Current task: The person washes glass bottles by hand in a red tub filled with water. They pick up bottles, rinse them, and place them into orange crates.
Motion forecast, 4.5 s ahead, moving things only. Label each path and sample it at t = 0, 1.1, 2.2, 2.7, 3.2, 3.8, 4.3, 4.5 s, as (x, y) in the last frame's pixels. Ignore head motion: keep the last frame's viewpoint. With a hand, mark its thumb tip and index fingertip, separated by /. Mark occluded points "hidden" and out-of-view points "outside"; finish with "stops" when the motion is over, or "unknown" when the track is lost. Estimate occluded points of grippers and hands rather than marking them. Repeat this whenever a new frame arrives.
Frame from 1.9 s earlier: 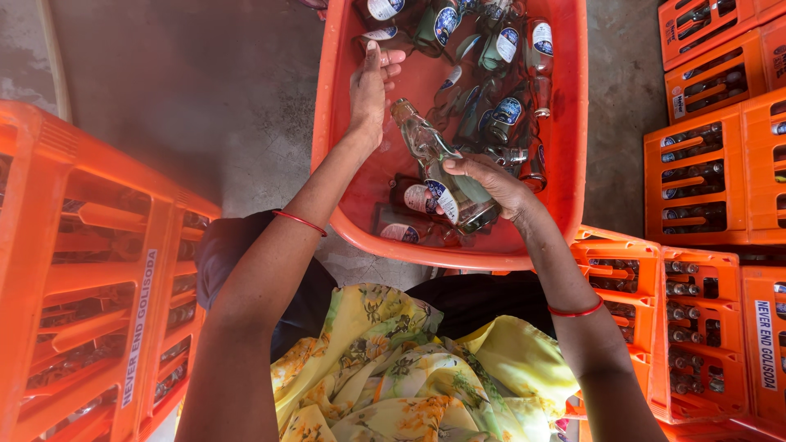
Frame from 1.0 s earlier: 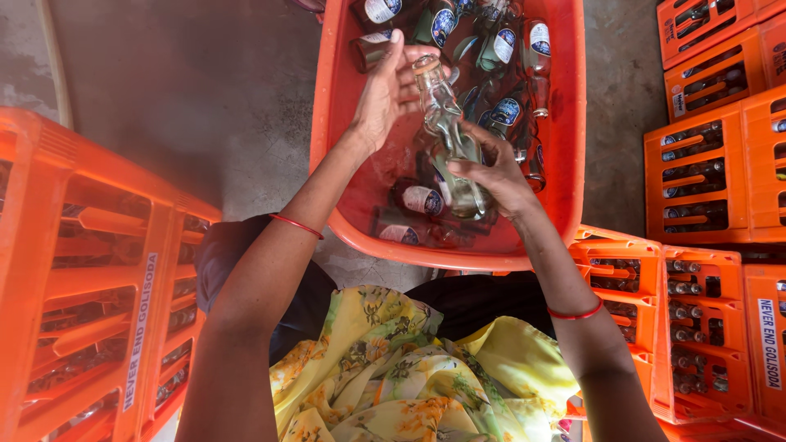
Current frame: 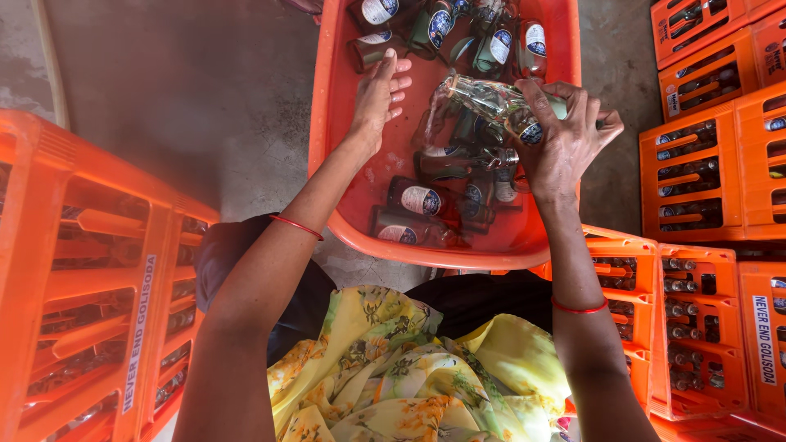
clear glass soda bottle with blue label: (506, 108) (521, 114) (394, 116) (391, 117) (388, 119) (385, 125) (443, 62) (446, 52)
left hand: (388, 54)/(406, 65) (402, 65)/(413, 79) (379, 169)/(377, 156) (375, 184)/(372, 169) (376, 188)/(374, 173) (375, 189)/(374, 175) (385, 165)/(383, 157) (380, 169)/(380, 159)
right hand: (512, 137)/(522, 89) (539, 125)/(515, 99) (375, 108)/(382, 108) (381, 109)/(400, 100) (374, 115)/(389, 101) (378, 125)/(392, 112) (429, 42)/(457, 7) (451, 15)/outside

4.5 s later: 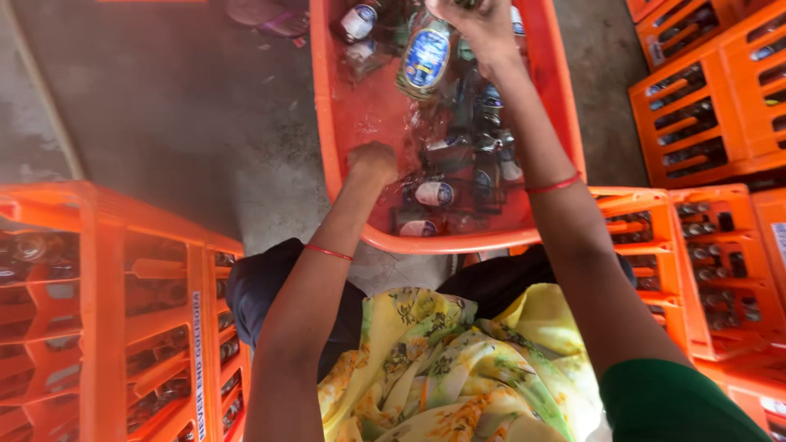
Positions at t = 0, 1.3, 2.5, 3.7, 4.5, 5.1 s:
clear glass soda bottle with blue label: (430, 49) (454, 68) (521, 152) (530, 173) (491, 82) (488, 84)
left hand: (383, 171)/(380, 163) (391, 137)/(377, 95) (396, 116)/(383, 72) (418, 132)/(409, 101) (457, 127)/(439, 92) (476, 133)/(453, 76)
right hand: (428, 14)/outside (453, 106)/(442, 60) (515, 175)/(474, 127) (520, 191)/(488, 154) (492, 100)/(544, 36) (460, 117)/(474, 76)

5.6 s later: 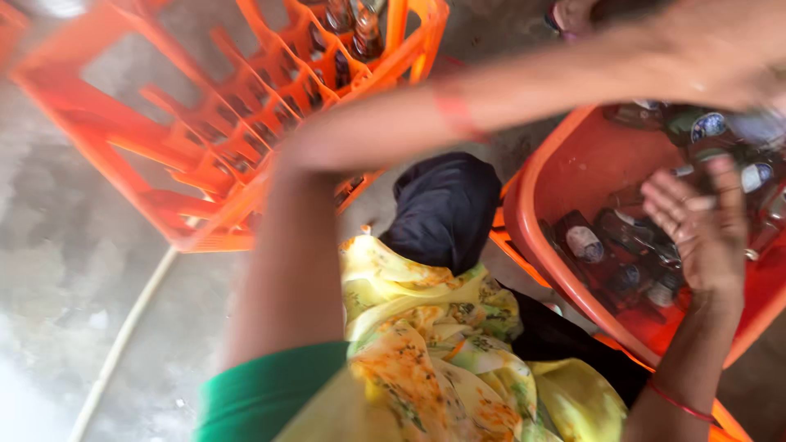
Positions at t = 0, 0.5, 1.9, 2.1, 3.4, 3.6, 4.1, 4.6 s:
clear glass soda bottle with blue label: (593, 104) outside hidden hidden hidden hidden hidden hidden
glass soda bottle with red liquid: (592, 252) (592, 252) (598, 249) (612, 255) (772, 114) outside (778, 59) outside
right hand: (703, 197)/(713, 165) (631, 251)/(639, 224) (573, 260)/(601, 223) (592, 275)/(614, 231) (745, 131)/(764, 110) (770, 145)/outside (705, 211)/(711, 188) outside

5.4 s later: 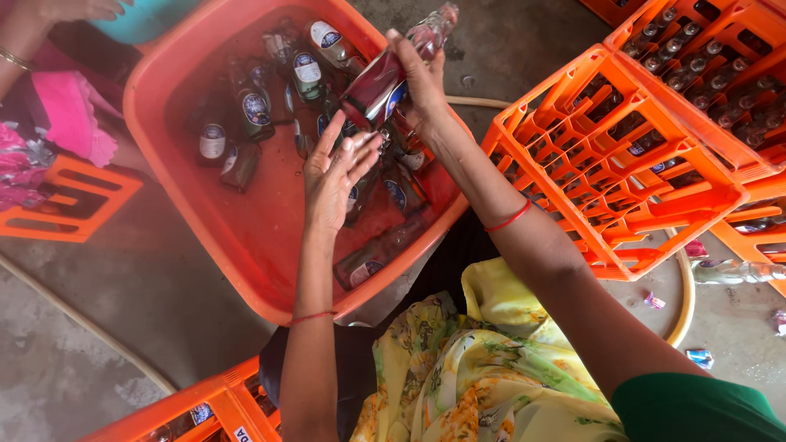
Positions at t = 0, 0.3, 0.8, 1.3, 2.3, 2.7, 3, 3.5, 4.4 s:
glass soda bottle with red liquid: (395, 71) (419, 61) (424, 55) (455, 54) (508, 64) (523, 49) (528, 41) (521, 63) (534, 40)
left hand: (347, 143)/(342, 115) (315, 154)/(311, 135) (291, 170)/(291, 157) (291, 173)/(292, 160) (285, 165)/(286, 151) (288, 164)/(288, 151) (288, 165)/(290, 152) (293, 163)/(294, 150) (257, 168)/(252, 153)
right hand: (394, 40)/(422, 40) (426, 23)/(432, 25) (433, 15)/(442, 17) (467, 5)/(439, 19) (504, 23)/(472, 40) (525, 3)/(494, 25) outside/(503, 16) outside/(498, 8) outside

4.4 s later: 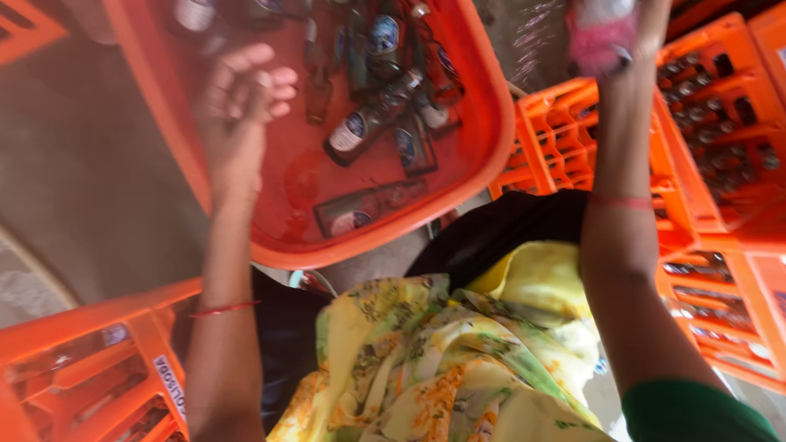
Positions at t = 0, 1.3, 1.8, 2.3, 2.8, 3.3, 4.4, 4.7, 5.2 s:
glass soda bottle with red liquid: (602, 31) (561, 7) (564, 11) (622, 10) (629, 4) (600, 13) (575, 77) (571, 81) (556, 82)
left hand: (268, 76)/(265, 55) (259, 90)/(255, 68) (249, 90)/(244, 64) (250, 93)/(250, 68) (255, 90)/(251, 69) (265, 97)/(261, 75) (279, 89)/(274, 68) stops
right hand: outside outside outside outside outside outside (554, 82)/(569, 11) (553, 91)/(563, 20) (539, 93)/(545, 27)

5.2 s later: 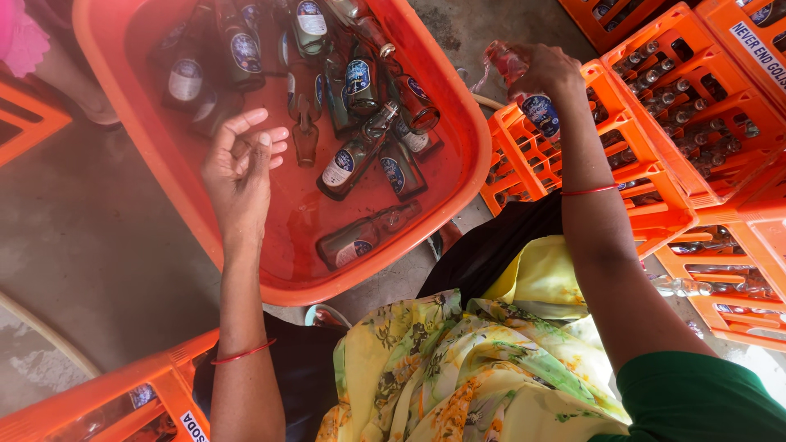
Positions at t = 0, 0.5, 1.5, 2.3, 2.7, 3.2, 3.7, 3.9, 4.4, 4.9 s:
glass soda bottle with red liquid: (526, 93) (511, 104) (524, 70) (546, 92) (540, 104) (555, 97) (541, 100) (537, 98) (528, 132) (525, 68)
left hand: (268, 133)/(262, 115) (265, 143)/(262, 125) (248, 143)/(212, 114) (264, 136)/(237, 106) (265, 138)/(240, 112) (247, 151)/(219, 122) (355, 218)/(353, 218) (372, 224)/(372, 224) (390, 227)/(386, 217) (368, 197)/(366, 191)
right hand: (512, 105)/(507, 47) (496, 114)/(482, 63) (502, 37)/(505, 29) (533, 101)/(528, 51) (511, 107)/(498, 73) (526, 98)/(514, 76) (522, 112)/(509, 78) (502, 90)/(498, 74) (497, 134)/(484, 90) (505, 146)/(494, 116)

